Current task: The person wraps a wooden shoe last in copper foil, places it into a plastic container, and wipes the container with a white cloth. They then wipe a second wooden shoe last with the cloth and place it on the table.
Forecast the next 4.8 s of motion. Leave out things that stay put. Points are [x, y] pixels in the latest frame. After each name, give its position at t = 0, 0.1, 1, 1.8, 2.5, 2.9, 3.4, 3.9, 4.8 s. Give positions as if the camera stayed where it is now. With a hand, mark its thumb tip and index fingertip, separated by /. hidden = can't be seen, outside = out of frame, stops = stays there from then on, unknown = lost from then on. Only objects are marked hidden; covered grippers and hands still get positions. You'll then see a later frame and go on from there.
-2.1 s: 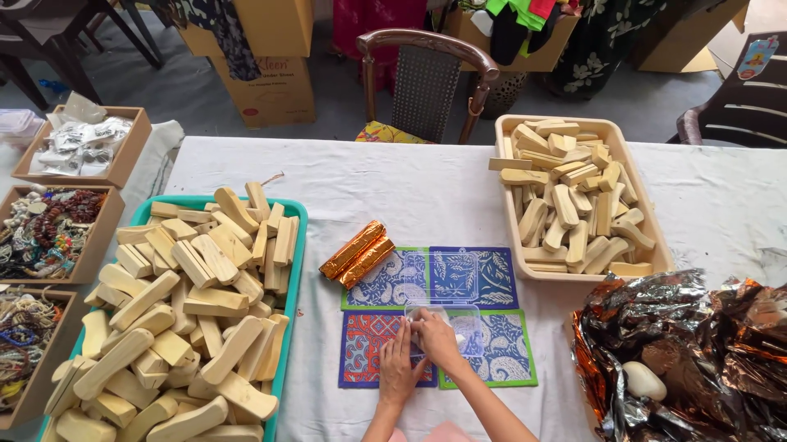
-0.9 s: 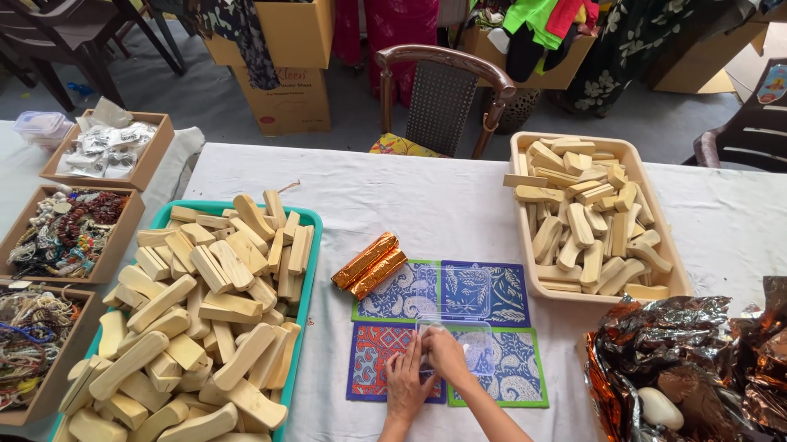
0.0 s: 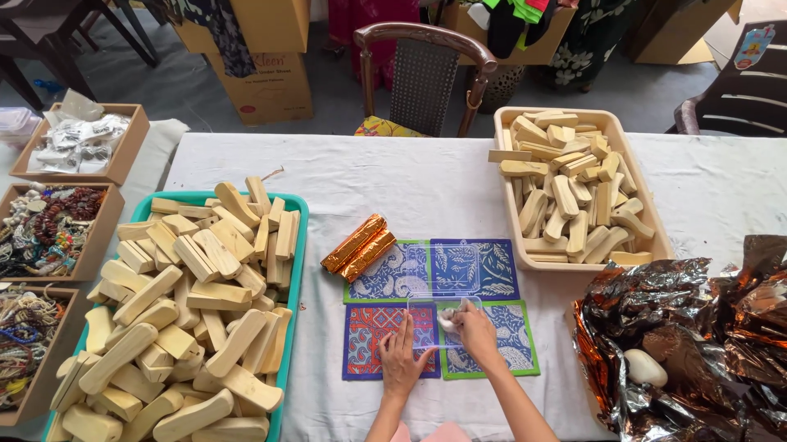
white cloth: [451, 318] [449, 324] [418, 310] [423, 315] [446, 317] [426, 322] [422, 309] [449, 324] [549, 288]
right hand: [459, 326]/[454, 321] [460, 333]/[452, 332] [423, 319]/[416, 314] [427, 334]/[416, 333] [457, 332]/[448, 319] [435, 339]/[428, 341] [433, 327]/[420, 314] [458, 327]/[454, 327] [546, 308]/[545, 292]

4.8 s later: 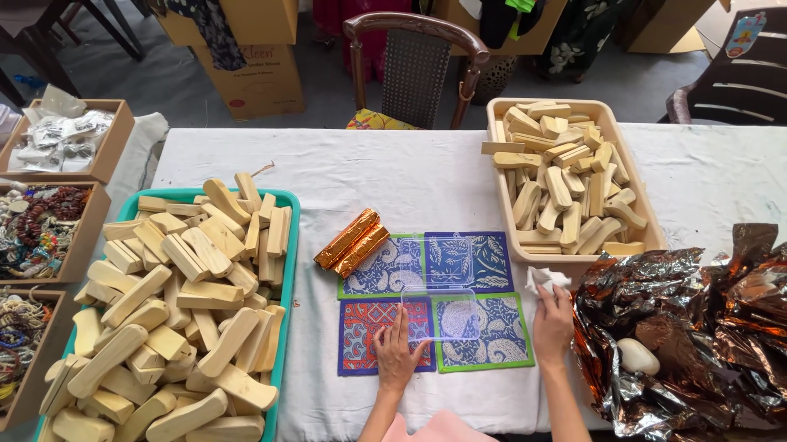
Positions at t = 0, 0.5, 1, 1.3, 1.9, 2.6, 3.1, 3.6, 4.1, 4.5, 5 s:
white cloth: [545, 281] [545, 302] stops
copper foil-wrapped wooden piece: [362, 252] [362, 252] [370, 247] [372, 251] [392, 267] [433, 299] [438, 310] [441, 335] [437, 332] [453, 321] [448, 319]
left hand: [430, 342]/[401, 309] [397, 309]/[386, 295] [375, 253]/[365, 238] [381, 265]/[365, 243] [395, 269]/[383, 260] [433, 300]/[429, 287] [436, 309]/[415, 293] [414, 325]/[413, 319] [417, 324]/[411, 309] [438, 329]/[442, 304] [433, 332]/[439, 310]
right hand: [541, 302]/[540, 286] [487, 324]/[489, 309] [492, 332]/[489, 319] [474, 334]/[474, 321] [453, 329]/[453, 312] [445, 317]/[450, 293] [451, 328]/[451, 307] [457, 338]/[450, 328] [451, 332]/[446, 321] [463, 316]/[456, 309] [463, 310]/[454, 312]

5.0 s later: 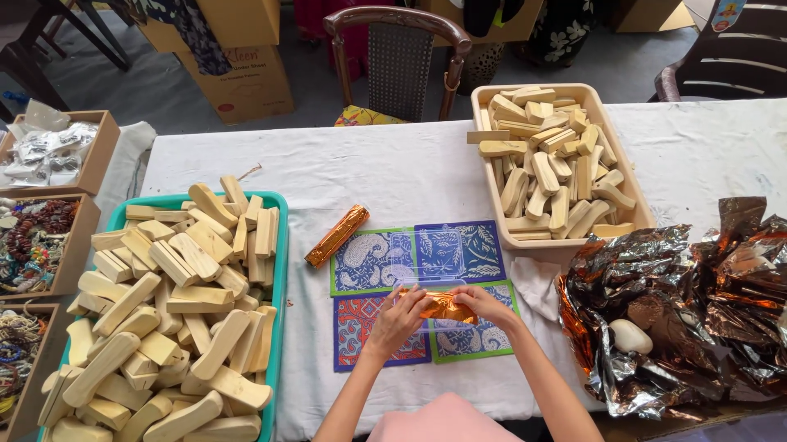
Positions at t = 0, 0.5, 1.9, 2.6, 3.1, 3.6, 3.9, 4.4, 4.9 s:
copper foil-wrapped wooden piece: [439, 306] [440, 308] [437, 321] stops
copper foil-wrapped wooden piece: [337, 236] [337, 236] [337, 236] [337, 236] [337, 236] [340, 227] [340, 228] [356, 249] [409, 305]
left hand: [424, 319]/[429, 297] [425, 318]/[430, 300] [427, 339]/[421, 312] [427, 342]/[417, 310] [383, 292]/[379, 283] [348, 240]/[334, 214] [342, 240]/[330, 224] [353, 251]/[354, 252] [410, 311]/[411, 301]
right hand: [454, 296]/[446, 298] [453, 297]/[446, 294] [450, 312]/[450, 301] [440, 337]/[439, 311] [438, 336]/[439, 307] [453, 320]/[456, 308] [463, 318]/[464, 310] [450, 317]/[449, 308] [419, 314]/[420, 301]

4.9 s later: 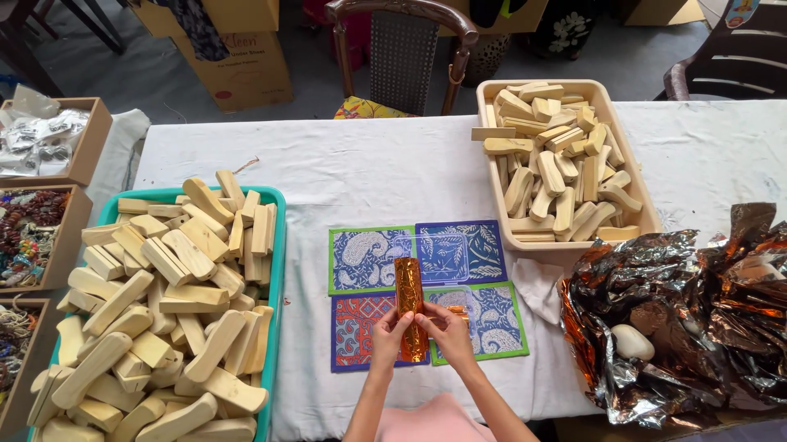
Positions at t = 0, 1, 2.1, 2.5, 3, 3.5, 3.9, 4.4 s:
copper foil-wrapped wooden piece: [409, 307] [435, 308] [430, 310] [433, 306] [431, 305] [431, 295] stops
left hand: [410, 314]/[411, 303] [415, 324]/[415, 309] [410, 317]/[413, 303] [404, 312]/[402, 300] [406, 311]/[405, 304] [394, 302]/[385, 290] [398, 303]/[394, 295] [387, 282]/[388, 278]
right hand: [419, 317]/[421, 304] [446, 315]/[448, 303] [440, 300]/[433, 297] [465, 299]/[456, 287] [459, 305]/[458, 295] [462, 294]/[468, 275] [460, 292]/[465, 286] [481, 269]/[468, 267]

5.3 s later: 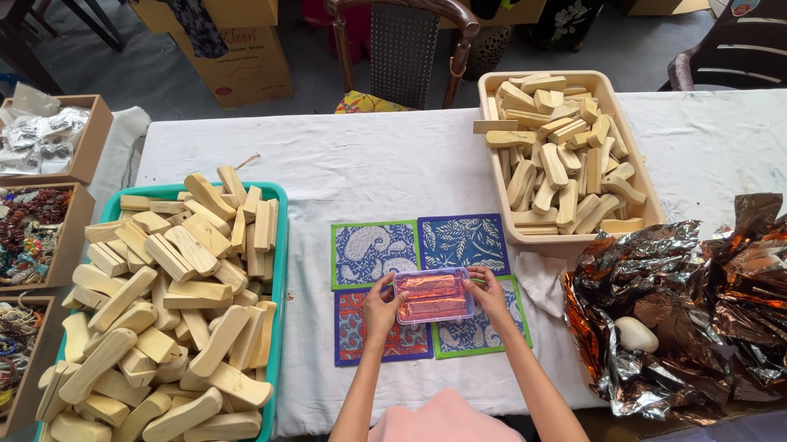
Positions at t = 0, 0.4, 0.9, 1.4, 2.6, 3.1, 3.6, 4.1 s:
left hand: [409, 293]/[392, 272] [406, 297]/[399, 277] [417, 312]/[409, 283] [419, 333]/[409, 281] [419, 325]/[408, 281] [419, 324]/[408, 282] [422, 330]/[408, 285] [456, 365]/[447, 330]
right hand: [465, 280]/[467, 269] [461, 281]/[463, 264] [454, 298]/[459, 271] [446, 326]/[459, 273] [446, 324]/[460, 271] [447, 322]/[461, 271] [455, 328]/[478, 287] [484, 353]/[514, 312]

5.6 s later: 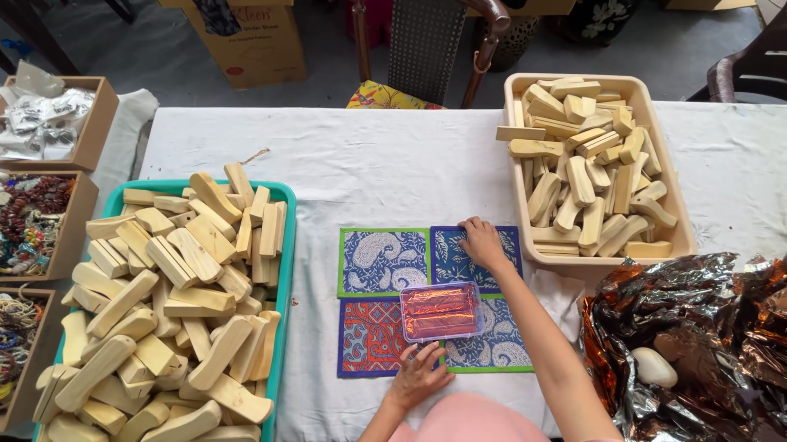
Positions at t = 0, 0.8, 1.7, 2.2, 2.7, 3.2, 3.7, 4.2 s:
white cloth: [557, 296] [557, 296] [560, 297] [532, 288] [499, 284] [433, 286] [457, 300] [425, 309]
left hand: [452, 375]/[441, 369] [452, 373]/[450, 365] [423, 338]/[399, 313] [429, 343]/[400, 317] [427, 342]/[405, 315] [430, 343]/[401, 311] [424, 338]/[400, 309] [417, 336]/[402, 315]
right hand: [461, 243]/[459, 223] [489, 275]/[491, 260] [530, 315]/[548, 295] [517, 297]/[518, 283] [502, 303]/[502, 289] [429, 310]/[443, 278] [452, 328]/[463, 297] [426, 337]/[430, 307]

